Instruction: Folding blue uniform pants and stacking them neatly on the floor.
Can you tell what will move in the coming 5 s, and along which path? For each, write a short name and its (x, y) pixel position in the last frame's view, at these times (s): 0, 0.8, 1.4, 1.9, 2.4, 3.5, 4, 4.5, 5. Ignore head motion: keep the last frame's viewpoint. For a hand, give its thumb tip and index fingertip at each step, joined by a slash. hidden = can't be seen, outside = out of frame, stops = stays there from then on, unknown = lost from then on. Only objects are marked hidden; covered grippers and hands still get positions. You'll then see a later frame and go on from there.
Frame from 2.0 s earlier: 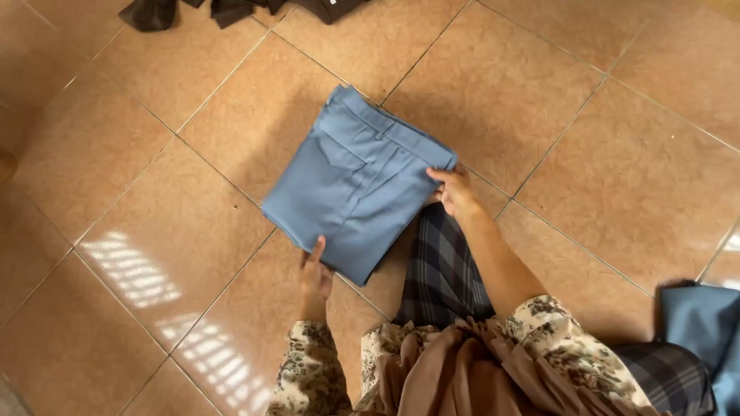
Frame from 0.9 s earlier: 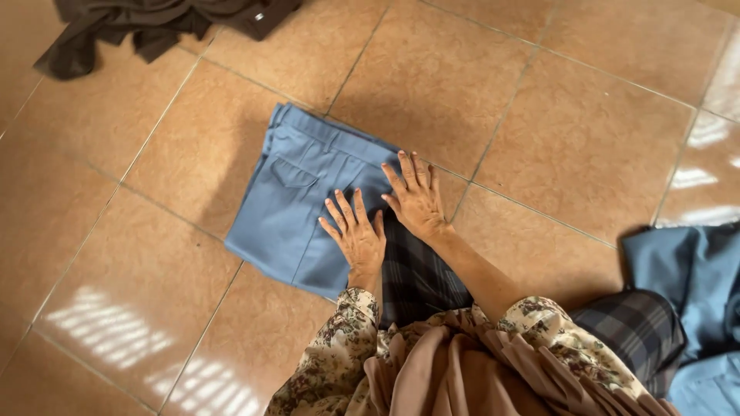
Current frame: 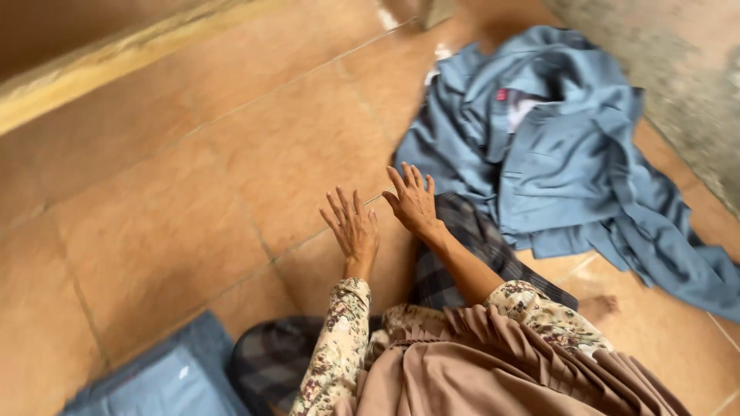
blue uniform pants: (572, 168) (609, 156) (733, 178) (597, 171) (575, 195) (548, 212) (532, 206) (506, 190) (420, 159)
left hand: (372, 209)/(356, 191) (479, 188)/(482, 168) (523, 197)/(546, 163) (422, 212)/(415, 205) (466, 205)/(443, 204) (420, 260)/(412, 259) (387, 217)/(385, 219) (367, 151)/(326, 153) (264, 159)/(230, 158)
right hand: (384, 194)/(390, 167) (573, 215)/(569, 183) outside (571, 82)/(577, 60) (447, 187)/(451, 161) (468, 178)/(466, 172) (443, 222)/(429, 216) (457, 207)/(434, 205) (478, 135)/(472, 137)

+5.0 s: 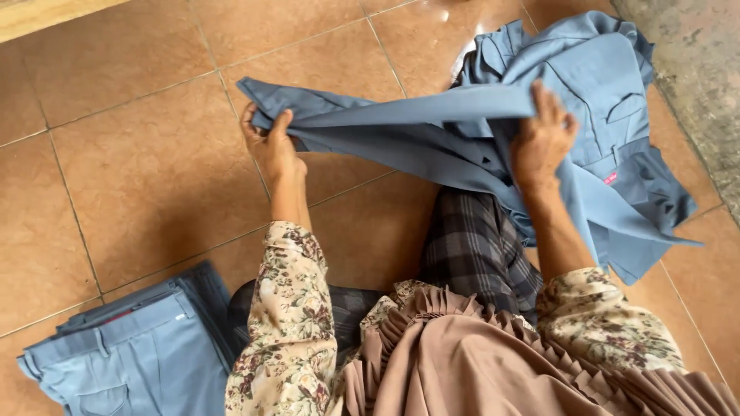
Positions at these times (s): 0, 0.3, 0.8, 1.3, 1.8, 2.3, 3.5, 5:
blue uniform pants: (462, 133) (414, 166) (335, 186) (343, 191) (307, 207) (267, 228) (263, 222) (258, 215)
left hand: (290, 106)/(255, 99) (244, 148)/(213, 143) (121, 219)/(86, 239) (320, 206)/(332, 221) (226, 242)/(240, 243) (232, 270)/(217, 266) (278, 242)/(282, 246) (263, 193)/(273, 201)
right hand: (528, 117)/(521, 120) (406, 208)/(423, 198) (357, 208)/(357, 207) (351, 225)/(352, 225) (396, 223)/(393, 225) (405, 213)/(388, 215) (435, 182)/(446, 147) (438, 158)/(432, 164)

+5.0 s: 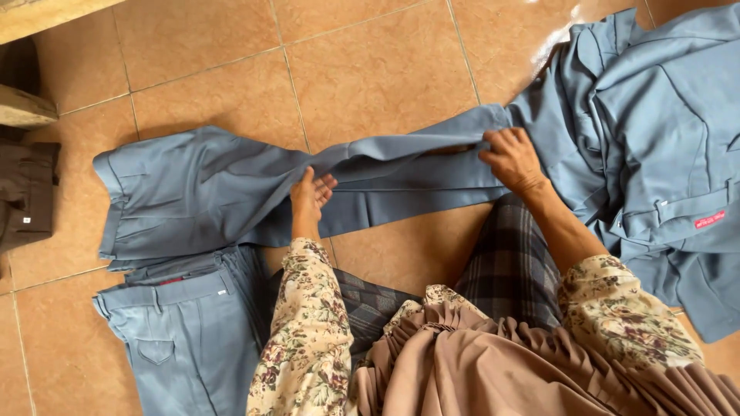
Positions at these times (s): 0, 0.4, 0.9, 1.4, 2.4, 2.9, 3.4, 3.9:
blue uniform pants: (301, 187) (303, 191) (298, 195) (301, 202) (312, 185) (322, 192) (270, 227) (266, 238)
left hand: (308, 167)/(316, 175) (339, 188)/(342, 199) (342, 181)/(344, 193) (335, 188)/(343, 189) (304, 219)/(296, 231) (295, 235)/(291, 253) (231, 263)/(212, 271) (388, 264)/(377, 226)
right hand: (490, 146)/(483, 152) (468, 191)/(472, 173) (486, 158)/(488, 156) (506, 192)/(503, 185) (516, 147)/(508, 155) (493, 201)/(487, 185) (449, 201)/(446, 187) (430, 160)/(434, 165)

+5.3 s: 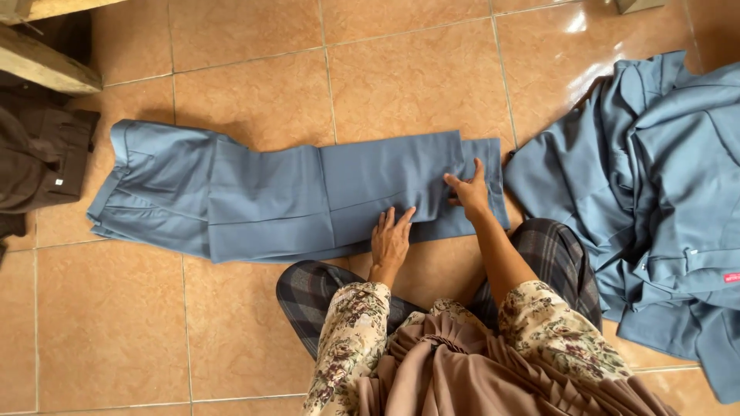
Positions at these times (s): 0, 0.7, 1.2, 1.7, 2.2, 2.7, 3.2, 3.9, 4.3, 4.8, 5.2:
blue uniform pants: (295, 199) (290, 207) (280, 203) (291, 200) (287, 199) (320, 205) (333, 205) (316, 200) (324, 197) (380, 196) (397, 204)
left hand: (408, 224)/(412, 208) (357, 250)/(347, 226) (323, 249)/(323, 238) (335, 252)/(339, 253) (340, 253)/(337, 226) (374, 260)/(356, 221) (441, 278)/(444, 264) (337, 235)/(332, 225) (341, 240)/(334, 218) (440, 265)/(429, 244) (417, 261)/(413, 271)
right hand: (447, 174)/(475, 162) (457, 182)/(471, 174) (458, 146)/(466, 138) (477, 165)/(487, 157) (461, 184)/(483, 175) (523, 199)/(524, 186) (451, 179)/(457, 163) (443, 230)/(466, 217) (462, 204)/(467, 195) (451, 177)/(458, 155) (388, 231)/(390, 209)

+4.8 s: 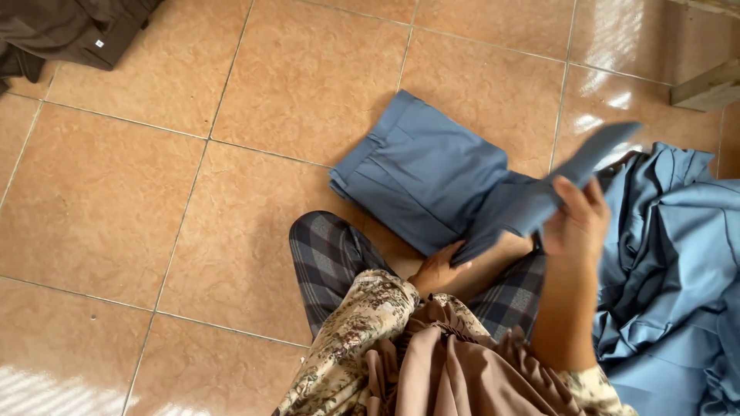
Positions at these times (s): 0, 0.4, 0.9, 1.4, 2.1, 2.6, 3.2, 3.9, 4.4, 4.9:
blue uniform pants: (451, 179) (437, 197) (435, 189) (431, 192) (447, 176) (431, 173) (446, 171) (466, 171) (458, 174) (470, 167)
left hand: (469, 265)/(461, 243) (437, 256)/(425, 264) (388, 207)/(373, 207) (394, 198)/(357, 194) (442, 160)/(443, 140) (399, 232)/(386, 224) (373, 200)/(375, 192) (422, 141)/(412, 140) (415, 205)/(388, 207) (438, 171)/(404, 177)
right hand: (559, 183)/(572, 165) (437, 216)/(444, 196) (421, 271)/(437, 243) (422, 275)/(438, 239) (481, 246)/(491, 230) (475, 240)/(482, 237) (520, 220)/(522, 222) (525, 226)/(528, 225) (516, 224)/(517, 225) (535, 213)/(534, 215)

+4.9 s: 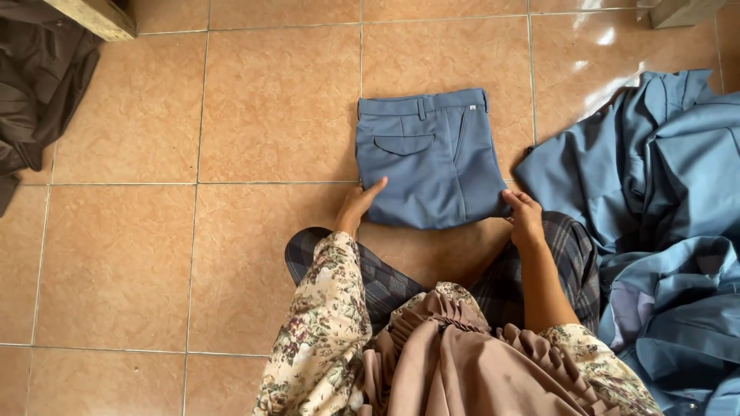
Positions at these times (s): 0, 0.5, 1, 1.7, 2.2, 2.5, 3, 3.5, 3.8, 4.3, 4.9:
blue uniform pants: (428, 159) (432, 166) (415, 164) (413, 172) (418, 172) (415, 175) (331, 202) (177, 287) (208, 286) (208, 293) (190, 289)
left hand: (388, 172)/(366, 183) (391, 223)/(365, 211) (344, 189)/(325, 179) (406, 221)/(389, 228) (414, 215)/(396, 222) (414, 207)/(395, 205) (297, 226)/(284, 220) (181, 338)/(171, 345) (232, 344)/(212, 359) (229, 347)/(204, 362) (220, 259)/(185, 251)
right hand: (508, 190)/(508, 192) (509, 197)/(517, 191) (470, 221)/(479, 211) (448, 216)/(462, 216) (463, 218)/(475, 217) (472, 195)/(473, 205) (402, 154)/(409, 152) (242, 222)/(256, 209) (261, 230)/(279, 210) (266, 234)/(271, 220) (259, 226)/(247, 202)

